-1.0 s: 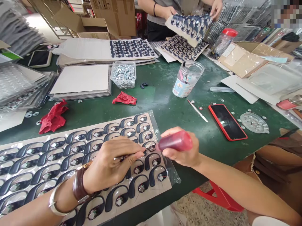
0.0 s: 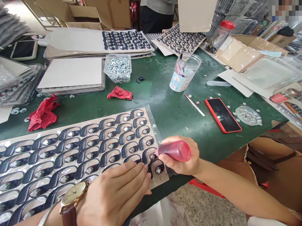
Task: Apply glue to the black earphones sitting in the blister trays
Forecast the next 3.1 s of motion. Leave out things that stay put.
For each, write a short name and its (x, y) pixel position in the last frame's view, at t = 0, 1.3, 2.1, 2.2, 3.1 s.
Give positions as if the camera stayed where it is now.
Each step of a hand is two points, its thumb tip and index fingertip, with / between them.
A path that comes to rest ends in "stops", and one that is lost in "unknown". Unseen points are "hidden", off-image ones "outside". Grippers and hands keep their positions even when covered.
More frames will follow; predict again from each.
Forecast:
red glue bottle: (175, 151) (173, 154) (187, 171) (187, 171) (193, 172)
black tweezers: hidden (127, 173) (156, 187) stops
left hand: (139, 197)/(151, 182) (143, 167)/(150, 167) (149, 220)/(156, 205) (148, 223)/(157, 205) (148, 220)/(159, 203)
right hand: (160, 155)/(164, 149) (159, 161)/(162, 152) (172, 178)/(173, 165) (170, 179)/(172, 166) (178, 173)/(179, 172)

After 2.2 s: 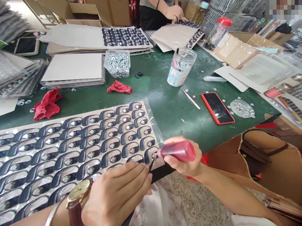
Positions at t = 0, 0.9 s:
right hand: (163, 158)/(165, 148) (170, 153)/(172, 152)

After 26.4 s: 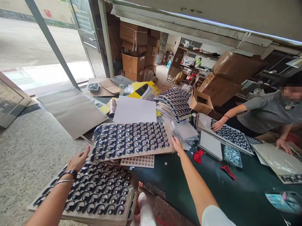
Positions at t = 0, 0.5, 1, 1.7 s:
blister trays of black earphones: (132, 139) (132, 141) (136, 144) (141, 166)
left hand: (90, 148)/(88, 152) (96, 149)/(97, 149) (101, 168)/(102, 168) (118, 215)/(117, 218)
right hand: (173, 138)/(172, 137) (170, 152)/(167, 153) (118, 194)/(119, 180) (154, 205)/(151, 204)

